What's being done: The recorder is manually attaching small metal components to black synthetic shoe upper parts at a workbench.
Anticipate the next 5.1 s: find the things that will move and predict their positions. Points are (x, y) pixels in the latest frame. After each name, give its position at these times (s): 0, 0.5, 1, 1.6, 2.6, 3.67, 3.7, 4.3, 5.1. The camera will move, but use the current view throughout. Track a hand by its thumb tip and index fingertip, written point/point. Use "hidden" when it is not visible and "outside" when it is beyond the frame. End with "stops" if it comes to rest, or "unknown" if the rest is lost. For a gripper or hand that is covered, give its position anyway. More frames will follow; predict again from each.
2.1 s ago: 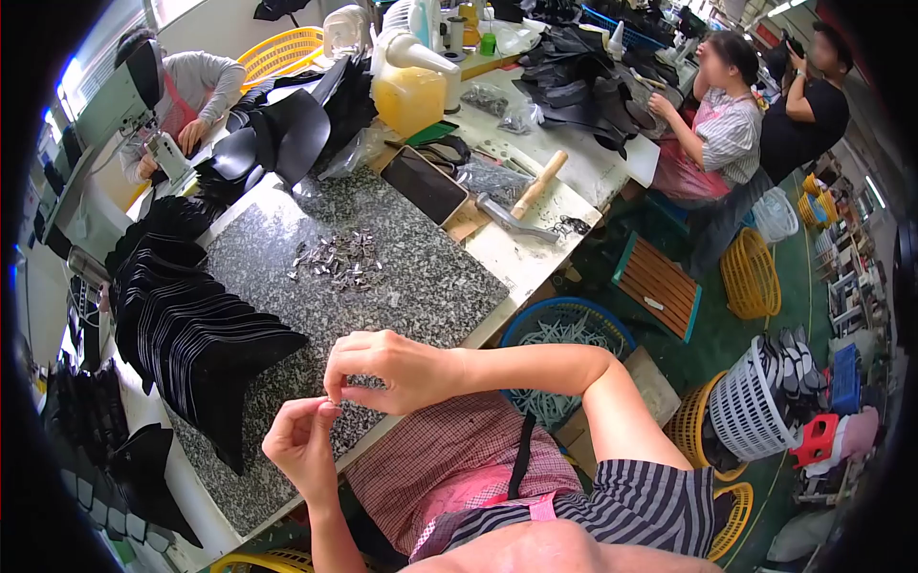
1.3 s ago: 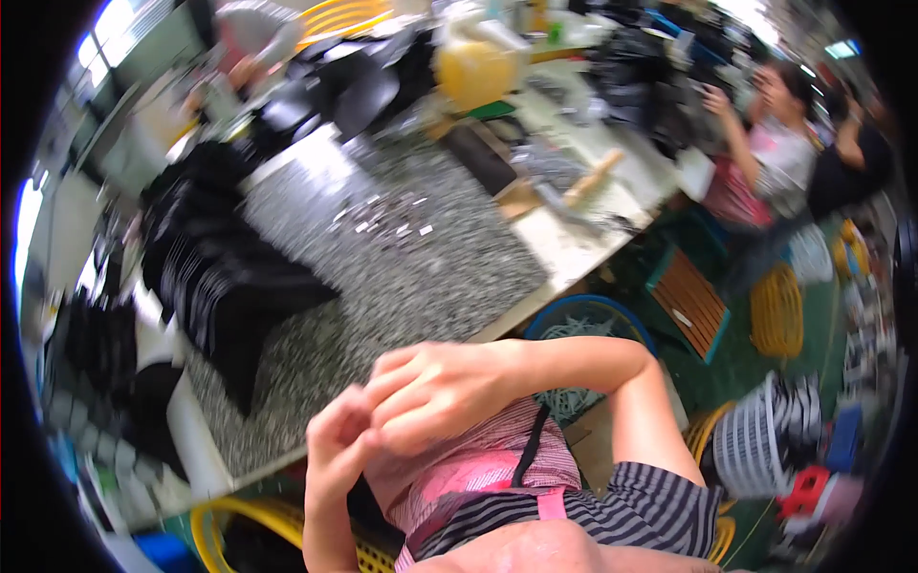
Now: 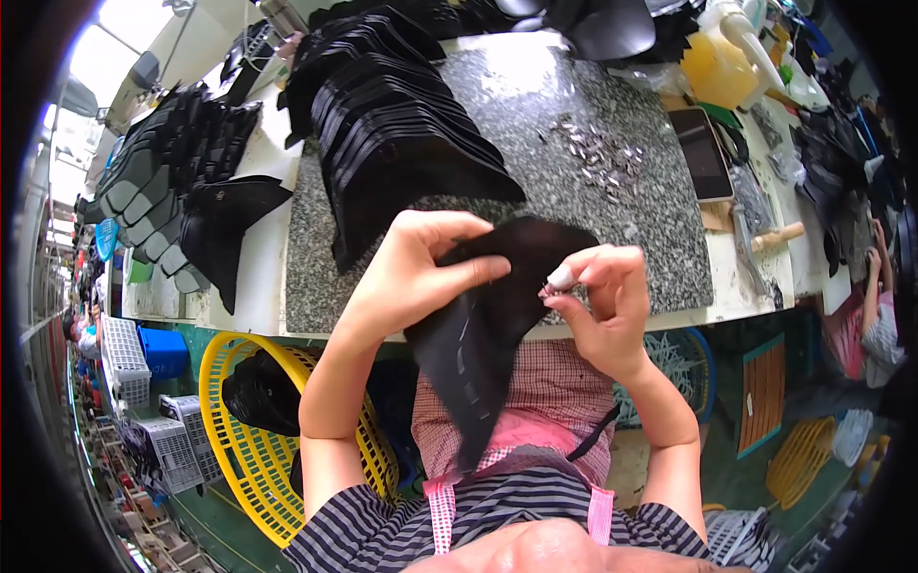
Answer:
black shoe upper piece: (488, 308) (490, 362) (541, 307) (540, 309) (457, 313) (228, 215) stops
small metal ornament: (545, 292) (548, 315) hidden hidden hidden (220, 196) stops
small metal ornament: hidden hidden hidden hidden hidden (501, 270) (510, 281) (529, 343) (530, 375)
left hand: (502, 269)/(503, 246) (520, 329)/(534, 295) (517, 328)/(545, 316) (520, 360)/(560, 340) (425, 332)/(428, 317) (491, 284)/(490, 268) (502, 287)/(505, 273) (523, 340)/(516, 320) (529, 367)/(522, 334)
right hand: (547, 296)/(585, 270) (554, 308)/(619, 284) (561, 320)/(605, 328) (574, 325)/(614, 355) (510, 300)/(535, 268) (531, 254)/(535, 248) (527, 288)/(532, 287) (543, 337)/(563, 331) (557, 403)/(566, 397)

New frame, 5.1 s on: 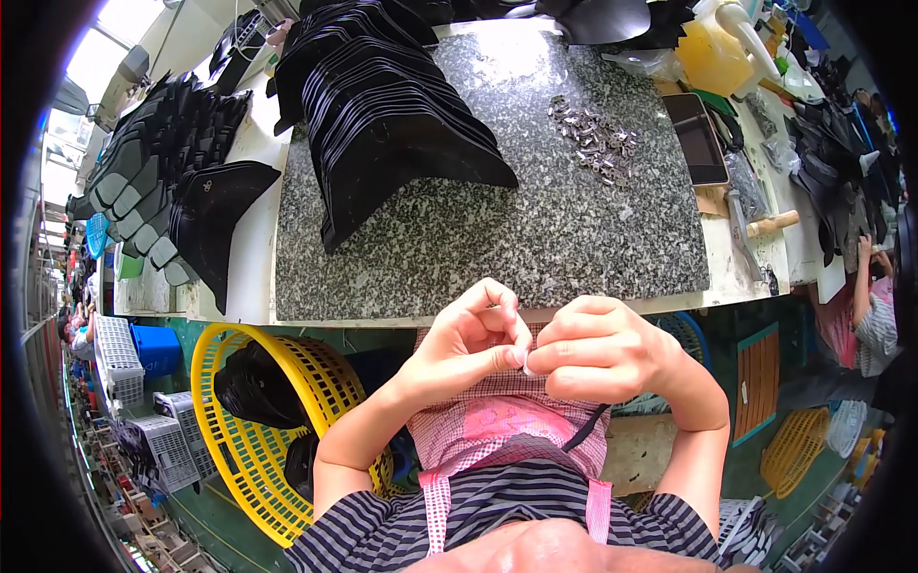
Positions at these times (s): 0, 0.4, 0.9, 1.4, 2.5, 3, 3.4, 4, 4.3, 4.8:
black shoe upper piece: (397, 153) (397, 153) (397, 153) (467, 207) (478, 360) (496, 366) (509, 330) (506, 311) (509, 316) (294, 287)
small metal ornament: (525, 358) (531, 335) (524, 298) (539, 286) (535, 322) hidden hidden hidden hidden (295, 264)
left hand: (524, 350)/(516, 316) (521, 335)/(526, 322) (418, 162)/(386, 111) (469, 223)/(468, 196) (510, 337)/(522, 315) (509, 345)/(532, 334) (505, 363)/(535, 343) (502, 364)/(528, 340) (497, 361)/(523, 341) (279, 278)/(273, 264)
right hand: (553, 387)/(563, 380) (553, 359)/(564, 355) (548, 291)/(566, 305) (548, 287)/(586, 259) (546, 324)/(608, 317) (552, 319)/(574, 330) (540, 341)/(566, 337) (552, 323)/(594, 311) (551, 321)/(599, 320) (612, 194)/(627, 163)

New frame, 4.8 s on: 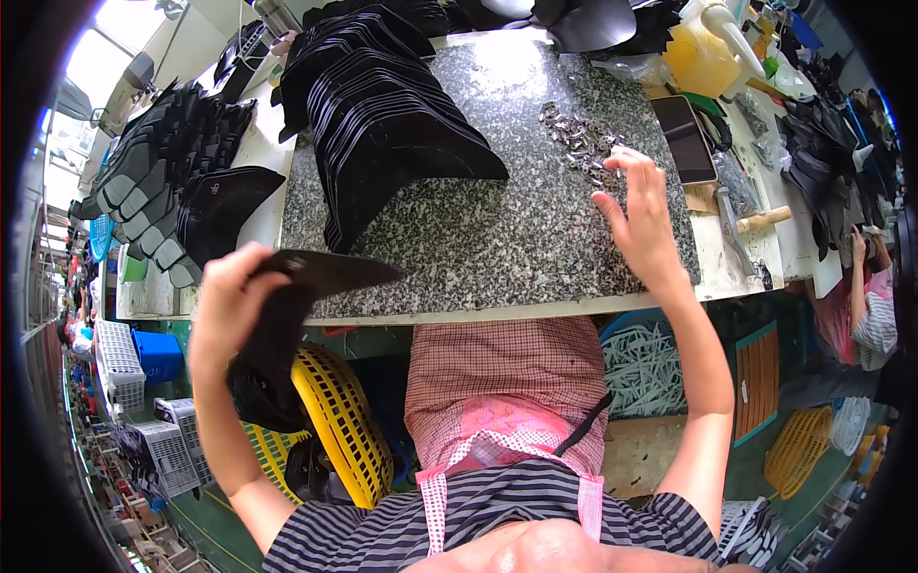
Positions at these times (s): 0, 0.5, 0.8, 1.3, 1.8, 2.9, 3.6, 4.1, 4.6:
black shoe upper piece: (294, 286) (236, 209) (225, 215) stops
black shoe upper piece: (397, 155) (397, 155) (397, 155) (397, 155) (397, 155) (397, 155) (435, 146) (464, 303) (465, 321)
small metal ornament: (296, 264) (244, 221) (219, 198) stops
small metal ornament: hidden hidden (617, 169) (532, 339) (523, 380) (535, 295) (555, 253) (525, 258) (521, 271)
left hand: (279, 278)/(274, 264) (218, 209)/(217, 165) (406, 246)/(398, 218) (522, 341)/(523, 333) (521, 373)/(524, 375) (432, 181)/(407, 131) (414, 151)/(402, 127) (490, 266)/(502, 228) (491, 288)/(508, 259)
right hand: (598, 193)/(612, 163) (601, 174)/(602, 167) (619, 172)/(619, 166) (538, 335)/(545, 321) (537, 370)/(566, 369) (556, 288)/(588, 283) (565, 254)/(588, 245) (535, 255)/(586, 243) (530, 269)/(576, 257)

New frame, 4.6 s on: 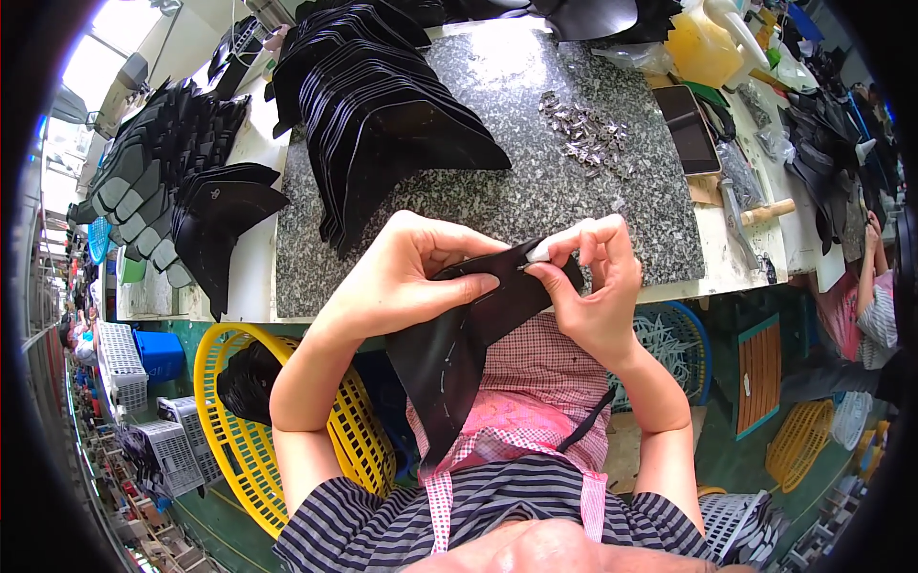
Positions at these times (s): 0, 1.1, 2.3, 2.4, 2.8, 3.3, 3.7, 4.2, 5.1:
black shoe upper piece: (466, 318) (494, 283) (261, 242) (229, 226) (216, 221) stops
small metal ornament: (524, 266) hidden (268, 217) (232, 202) (223, 202) (209, 201) stops
small metal ornament: hidden hidden hidden hidden hidden (583, 195) (564, 256) (549, 315) (535, 324)
left hand: (492, 284)/(511, 253) (498, 357)/(526, 320) (241, 240)/(238, 232) (209, 222)/(203, 214) (273, 180)/(241, 144) (541, 237)/(540, 214) (555, 256)/(557, 250) (542, 313)/(546, 313) (532, 310)/(534, 309)
right hand: (533, 264)/(580, 251) (535, 320)/(573, 326) (569, 257)/(605, 242) (579, 215)/(599, 209) (598, 155)/(593, 141) (590, 194)/(588, 182) (565, 264)/(573, 248) (556, 322)/(564, 318) (553, 330)/(567, 342)

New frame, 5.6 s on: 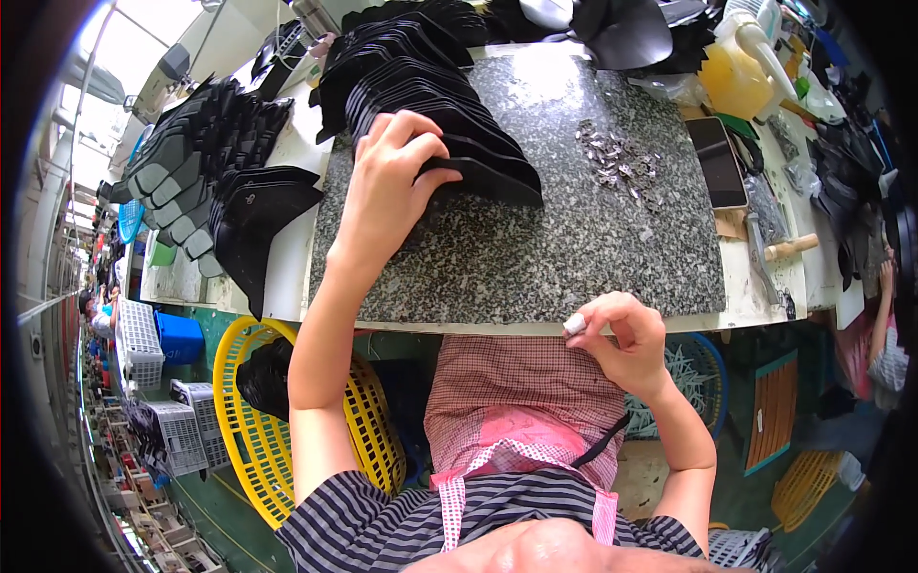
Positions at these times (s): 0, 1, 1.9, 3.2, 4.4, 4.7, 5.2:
black shoe upper piece: (462, 169) (507, 325) (536, 309) (273, 203) (263, 214) stops
small metal ornament: (568, 337) (556, 284) hidden hidden (255, 195) stops
small metal ornament: hidden hidden hidden hidden (589, 334) (574, 350) (566, 332)
left hand: (454, 169)/(442, 154) (543, 302)/(549, 277) (535, 362)/(550, 343) (267, 205)/(251, 166) (582, 324)/(583, 324) (573, 344)/(581, 341) (554, 322)/(552, 307)
right hand: (571, 338)/(589, 332) (566, 277)/(608, 269) (573, 336)/(591, 326) (643, 196)/(649, 166) (600, 327)/(634, 318) (596, 345)/(602, 344) (582, 319)/(608, 323)

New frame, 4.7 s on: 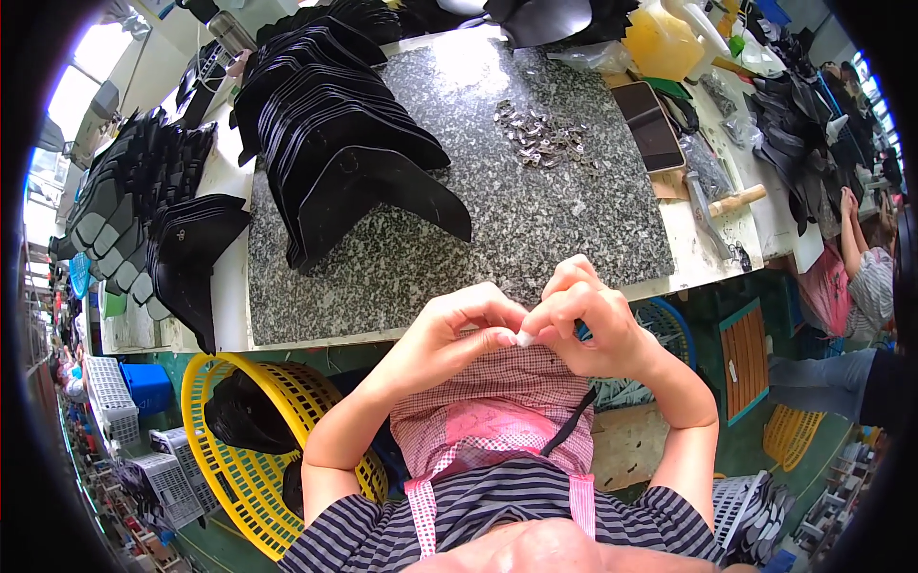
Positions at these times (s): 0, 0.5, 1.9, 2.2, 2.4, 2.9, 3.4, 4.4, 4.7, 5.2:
black shoe upper piece: (367, 180) (367, 180) (463, 358) (463, 355) (471, 362) (477, 387) (466, 401) (461, 402) (463, 392) (462, 375)
small metal ornament: (516, 341) (503, 323) (521, 297) (507, 303) hidden hidden hidden hidden hidden hidden
left hand: (515, 334)/(522, 329) (489, 316)/(484, 301) (487, 327)/(508, 296) (490, 313)/(499, 297) (492, 321)/(504, 304) (500, 336)/(513, 316) (488, 354)/(510, 334) (467, 343)/(489, 337) (463, 344)/(489, 339) (471, 342)/(480, 329)
right hand: (538, 332)/(542, 332) (519, 308)/(544, 309) (523, 283)/(578, 261) (518, 310)/(570, 301) (525, 309)/(573, 329) (537, 317)/(576, 338) (532, 327)/(553, 339) (514, 333)/(525, 324) (516, 333)/(547, 290) (502, 320)/(562, 315)

